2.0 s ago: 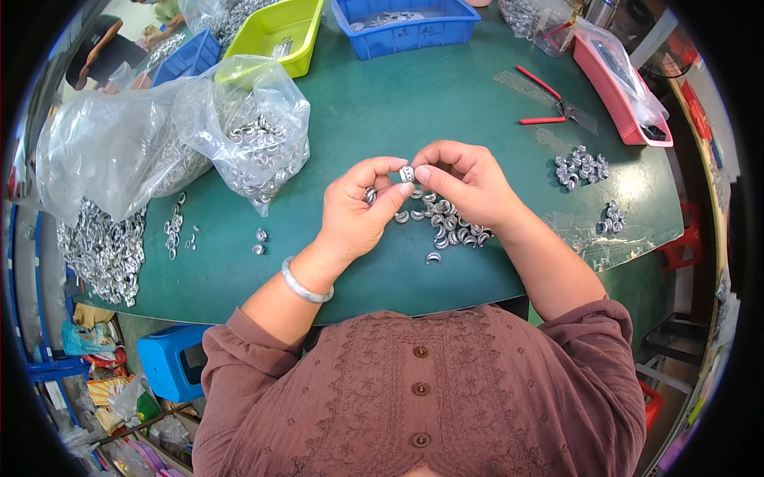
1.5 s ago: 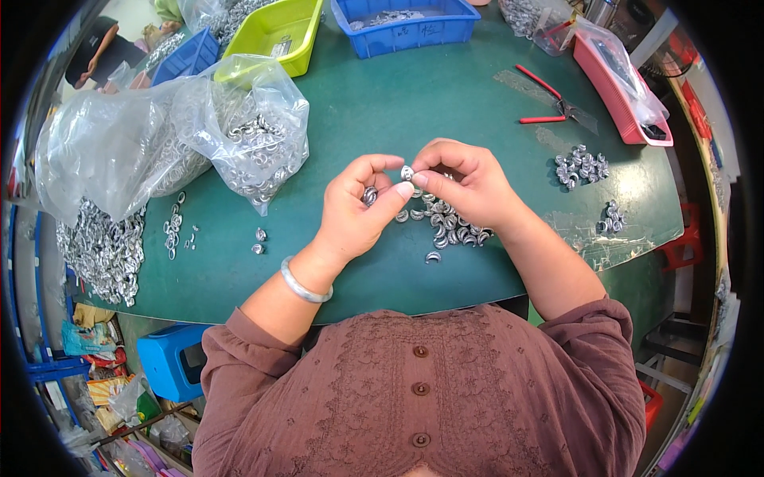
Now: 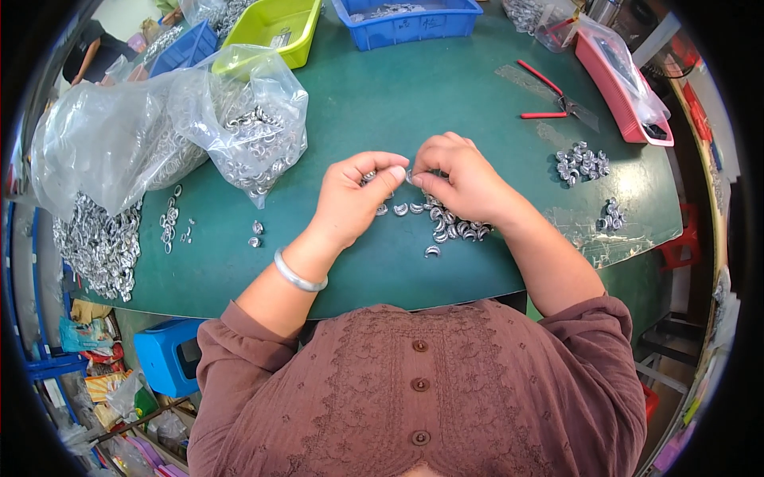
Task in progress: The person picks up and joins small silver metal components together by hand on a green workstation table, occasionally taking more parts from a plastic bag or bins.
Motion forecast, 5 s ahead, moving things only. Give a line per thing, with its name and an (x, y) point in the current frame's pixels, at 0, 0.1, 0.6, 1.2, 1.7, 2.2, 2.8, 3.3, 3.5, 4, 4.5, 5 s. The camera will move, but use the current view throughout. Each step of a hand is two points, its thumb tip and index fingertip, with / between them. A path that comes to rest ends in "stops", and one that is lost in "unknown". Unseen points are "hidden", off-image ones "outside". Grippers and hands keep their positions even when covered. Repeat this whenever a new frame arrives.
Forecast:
small silver metal component: (409, 175) (411, 174) (415, 178) (411, 176) (408, 171) (411, 165) (412, 172) (382, 154) (383, 156) hidden hidden hidden
small silver metal component: hidden hidden hidden hidden hidden hidden hidden (429, 164) (430, 164) (415, 160) (410, 170) (407, 166)
left hand: (398, 171)/(402, 167) (405, 182)/(407, 170) (407, 185)/(405, 184) (401, 181)/(399, 182) (397, 168)/(399, 173) (397, 179)/(408, 153) (412, 190)/(416, 159) (380, 156)/(390, 151) (377, 153)/(392, 146) (400, 167)/(408, 171) (404, 172)/(411, 170) (404, 181)/(405, 158)
right hand: (419, 181)/(420, 175) (417, 173)/(419, 171) (418, 168)/(412, 173) (424, 159)/(415, 164) (414, 181)/(408, 160) (416, 173)/(409, 161) (423, 154)/(411, 183) (441, 137)/(438, 133) (436, 166)/(435, 151) (422, 165)/(421, 155) (419, 178)/(419, 162) (422, 164)/(413, 166)

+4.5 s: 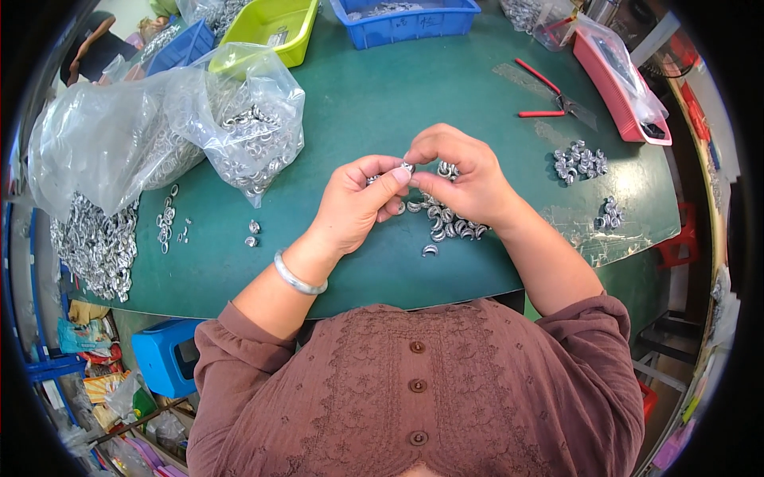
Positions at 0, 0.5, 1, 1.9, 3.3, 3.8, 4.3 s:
bunch of silver metal components: (374, 181) (371, 183) (372, 183) (366, 180) (395, 216) hidden hidden
left hand: (401, 171)/(408, 168) (401, 180)/(402, 156) (408, 182)/(406, 162) (367, 152)/(376, 146) (415, 184)/(419, 194) (414, 177)/(418, 185) (412, 172)/(417, 183)
right hand: (416, 176)/(416, 160) (419, 162)/(410, 164) (419, 170)/(415, 165) (426, 192)/(430, 186) (423, 196)/(420, 176) (427, 181)/(421, 167) (425, 182)/(419, 169)

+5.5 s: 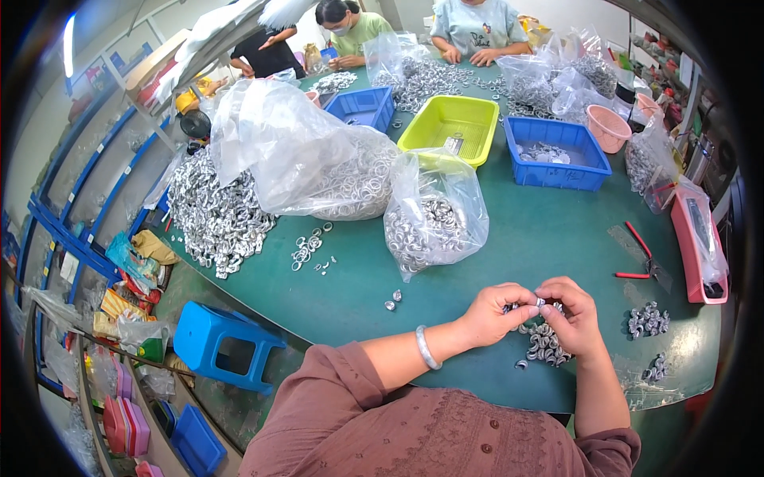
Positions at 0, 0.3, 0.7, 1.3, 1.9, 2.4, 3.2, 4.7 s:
left hand: (531, 310)/(535, 307) (533, 309)/(538, 305) (532, 310)/(537, 307) (523, 297)/(528, 297) (520, 292)/(529, 296) (522, 295)/(531, 297) (529, 303)/(526, 306) (513, 280)/(519, 292)
right hand: (544, 308)/(543, 294) (544, 306)/(543, 292) (542, 307)/(541, 295) (541, 302)/(539, 285) (538, 297)/(534, 287) (538, 297)/(533, 285) (537, 306)/(539, 279) (546, 317)/(543, 310)

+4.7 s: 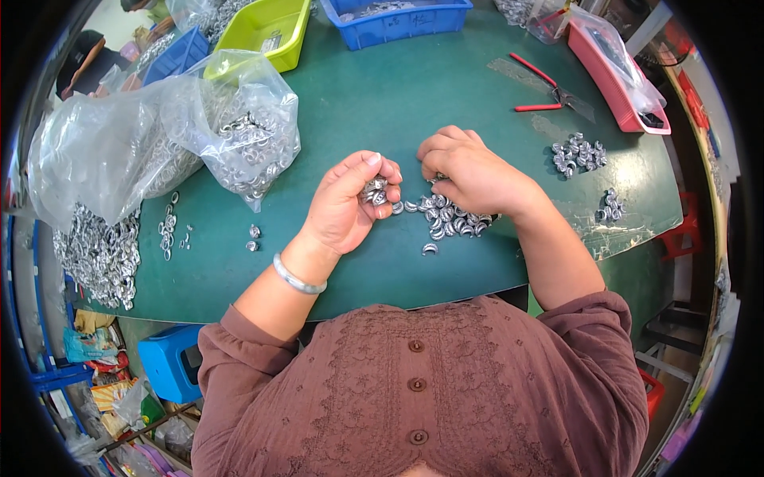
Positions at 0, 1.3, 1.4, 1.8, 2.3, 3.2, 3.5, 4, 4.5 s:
small silver metal component: hidden (406, 164) (411, 172) (415, 177) (413, 168) (404, 169) stops
bunch of silver metal components: (375, 191) (372, 180) (375, 180) (382, 191) (390, 205) (383, 207) stops
left hand: (371, 155)/(385, 167) (395, 164)/(403, 167) (399, 164)/(404, 170) (409, 174)/(414, 183) (400, 169)/(410, 174) (388, 166)/(401, 181) (391, 164)/(405, 181) (388, 164)/(401, 180) (384, 160)/(402, 181)
right hand: (442, 183)/(435, 176) (427, 169)/(417, 159) (423, 180)/(411, 164) (423, 184)/(411, 160) (419, 176)/(419, 164) (409, 178)/(401, 142) (408, 179)/(404, 140) (408, 177)/(410, 159) (406, 176)/(398, 162)

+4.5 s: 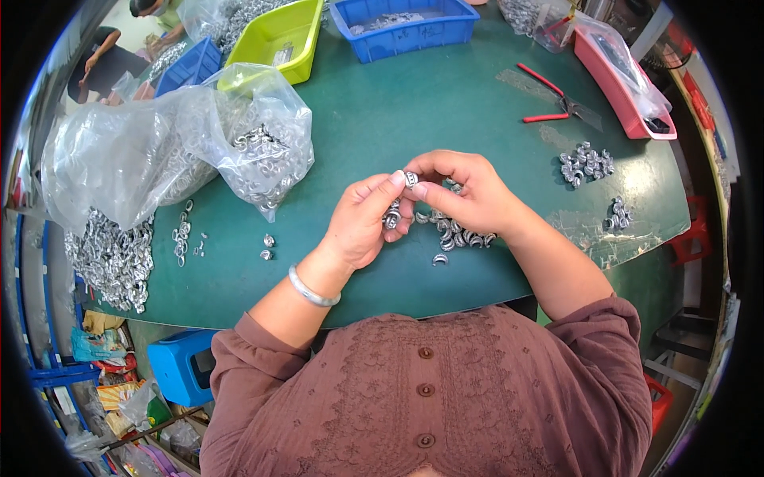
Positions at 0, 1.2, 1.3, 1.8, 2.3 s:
small silver metal component: (411, 179) (409, 179) (412, 180) (423, 188) hidden
bunch of silver metal components: (392, 216) (369, 195) (371, 195) (410, 212) (373, 172)
left hand: (396, 173)/(414, 193) (400, 180)/(411, 172) (400, 180)/(413, 174) (413, 175)/(423, 179) (371, 134)/(379, 143)
right hand: (417, 189)/(410, 175) (417, 177)/(412, 190) (419, 177)/(416, 193) (431, 179)/(433, 201) (423, 183)/(426, 192)

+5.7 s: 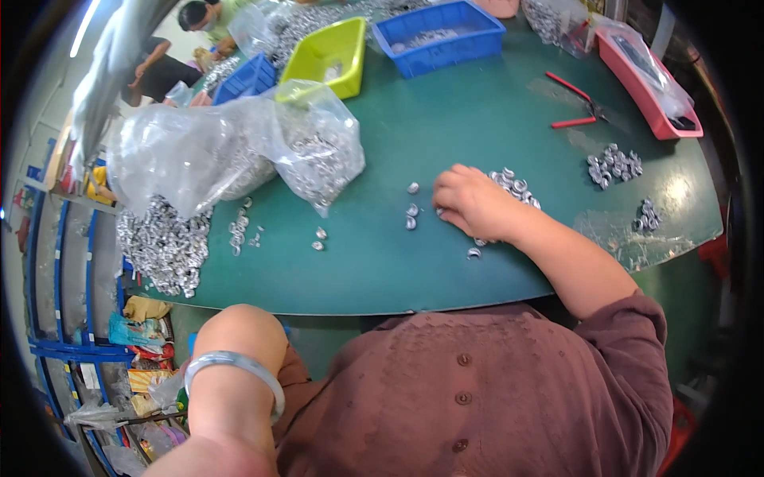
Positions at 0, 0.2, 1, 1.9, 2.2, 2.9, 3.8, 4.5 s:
small silver metal component: hidden hidden (444, 190) (450, 171) (450, 177) (442, 177) (446, 183) (448, 185)
right hand: (446, 217)/(440, 209) (451, 213)/(447, 207) (450, 190)/(441, 185) (455, 173)/(445, 170) (453, 176)/(444, 177) (456, 173)/(449, 174) (456, 177)/(451, 178) (457, 179)/(453, 184)

